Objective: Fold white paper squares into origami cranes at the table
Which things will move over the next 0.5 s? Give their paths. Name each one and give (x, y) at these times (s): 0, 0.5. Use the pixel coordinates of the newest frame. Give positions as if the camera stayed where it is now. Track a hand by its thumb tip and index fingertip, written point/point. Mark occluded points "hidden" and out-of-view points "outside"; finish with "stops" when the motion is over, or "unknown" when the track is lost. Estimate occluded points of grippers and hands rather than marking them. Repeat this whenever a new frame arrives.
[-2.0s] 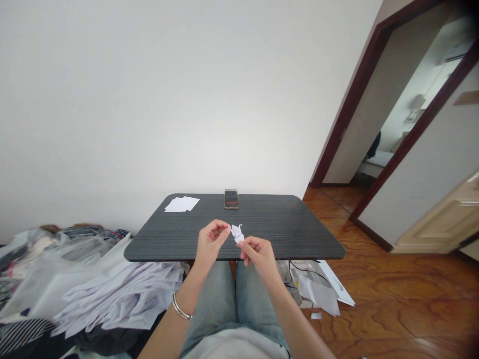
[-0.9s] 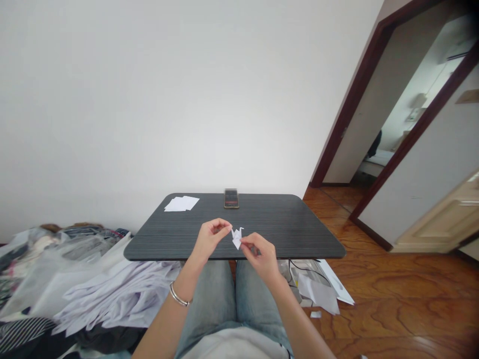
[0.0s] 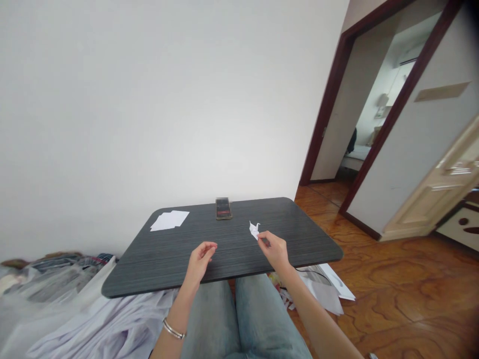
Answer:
white origami crane: (254, 230) (266, 208)
right hand: (261, 238)/(257, 239) (270, 213)/(268, 213)

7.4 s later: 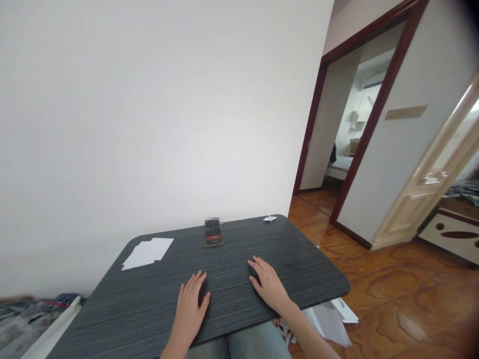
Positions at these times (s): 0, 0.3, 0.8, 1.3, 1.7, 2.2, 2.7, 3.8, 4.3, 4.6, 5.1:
white paper square: (146, 253) (146, 253) (146, 253) (146, 253) (146, 253) (146, 258) (145, 257) (134, 254) (185, 265) (199, 281) (222, 300)
left hand: (205, 291)/(206, 276) (212, 298)/(209, 279) (214, 305)/(209, 282) (204, 303)/(201, 279) (164, 274)/(159, 262) (160, 270)/(155, 262) (155, 263)/(148, 258) (133, 263)/(133, 250) (176, 279)/(185, 265) (197, 303)/(205, 286) (221, 335)/(228, 304)
right hand: (254, 277)/(248, 262) (244, 288)/(239, 274) (240, 288)/(240, 269) (240, 288)/(241, 269) (240, 288)/(241, 269) (241, 289)/(241, 270) (240, 288)/(241, 270) (241, 289)/(242, 270) (242, 288)/(242, 271) (242, 289)/(243, 270) (250, 284)/(245, 271)

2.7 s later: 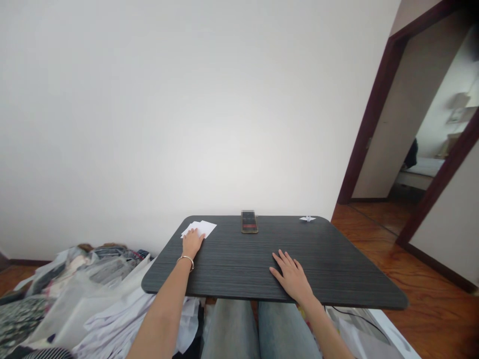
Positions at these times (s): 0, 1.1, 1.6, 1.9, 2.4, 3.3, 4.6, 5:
white paper square: (196, 229) (190, 225) (226, 240) (236, 254) (256, 271) (258, 276) stops
left hand: (204, 233)/(199, 230) (191, 229)/(191, 221) (220, 246)/(227, 238) (235, 267)/(242, 258) (255, 293)/(261, 274) (251, 268)/(249, 255) (251, 316)/(257, 277) (251, 292)/(256, 281)
right hand: (273, 268)/(274, 255) (273, 269)/(275, 255) (274, 268)/(275, 255) (274, 269)/(276, 255) (282, 267)/(278, 256) (273, 264)/(271, 254) (273, 303)/(267, 278) (273, 300)/(267, 278)

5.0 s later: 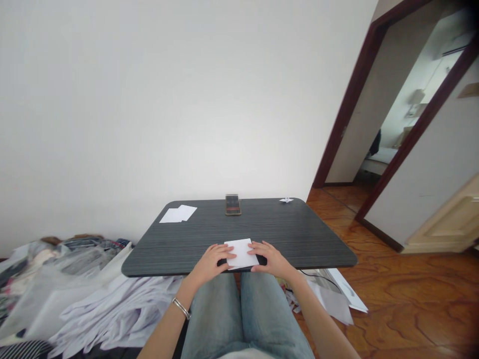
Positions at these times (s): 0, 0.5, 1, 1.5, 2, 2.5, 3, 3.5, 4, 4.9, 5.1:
white paper square: (240, 253) (241, 254) (241, 246) (245, 242) (245, 242) (245, 242) (245, 243) (245, 241) (245, 240) (244, 242) (242, 246)
white paper square: hidden hidden (240, 260) (210, 239) (205, 238) (205, 237) (205, 235) (183, 215) (174, 214) stops
left hand: (233, 267)/(237, 258) (234, 257)/(238, 255) (228, 256)/(229, 239) (217, 249)/(213, 235) (206, 238)/(196, 229) (204, 238)/(201, 231) (201, 237)/(200, 227) (182, 217)/(181, 208) (185, 217)/(181, 212) (221, 243)/(225, 230) (232, 260)/(238, 243)
right hand: (252, 272)/(247, 254) (255, 257)/(252, 258) (260, 252)/(255, 252) (261, 250)/(256, 250) (261, 250)/(256, 249) (261, 250)/(257, 249) (262, 250)/(257, 249) (261, 248)/(257, 248) (261, 247)/(257, 246) (261, 250)/(256, 251) (258, 252)/(253, 254)

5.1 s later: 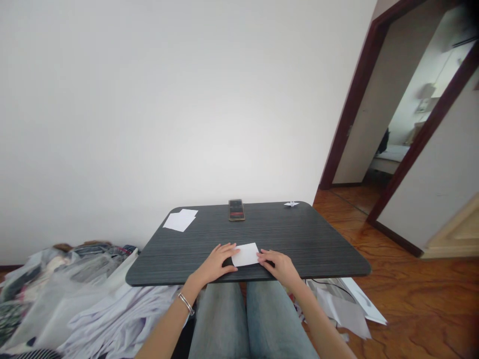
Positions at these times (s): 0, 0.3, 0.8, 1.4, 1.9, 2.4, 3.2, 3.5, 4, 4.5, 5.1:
white paper square: (245, 254) (245, 251) (245, 245) (241, 248) (242, 240) (243, 250) (243, 263) (244, 266) stops
left hand: (235, 270)/(240, 251) (231, 256)/(241, 251) (233, 251)/(240, 244) (233, 255)/(236, 249) (235, 253)/(235, 251) (234, 254)/(226, 255) (238, 266)/(235, 272) (239, 267)/(236, 276) (239, 269)/(234, 277) (241, 267)/(239, 267) (241, 266)/(238, 275)
right hand: (262, 261)/(257, 262) (261, 261)/(257, 255) (254, 250)/(253, 246) (255, 255)/(253, 249) (254, 248)/(257, 250) (255, 252)/(257, 258) (257, 267)/(257, 259) (258, 267)/(258, 267) (259, 264)/(260, 271) stops

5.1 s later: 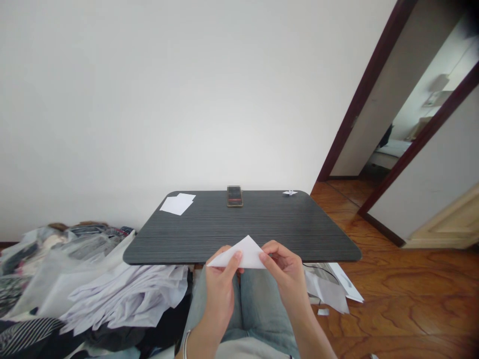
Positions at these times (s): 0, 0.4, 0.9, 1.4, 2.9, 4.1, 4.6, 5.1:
white paper square: (245, 254) (245, 255) (244, 255) (253, 264) (254, 258) stops
left hand: (242, 252)/(238, 261) (242, 252)/(238, 262) (239, 252)/(236, 265) (247, 257)/(241, 273) (231, 250)/(224, 246) (229, 247)/(225, 243) stops
right hand: (261, 253)/(261, 259) (261, 253)/(262, 259) (260, 253)/(261, 258) (261, 247)/(261, 257) (270, 247)/(269, 254) (270, 246)/(270, 249) stops

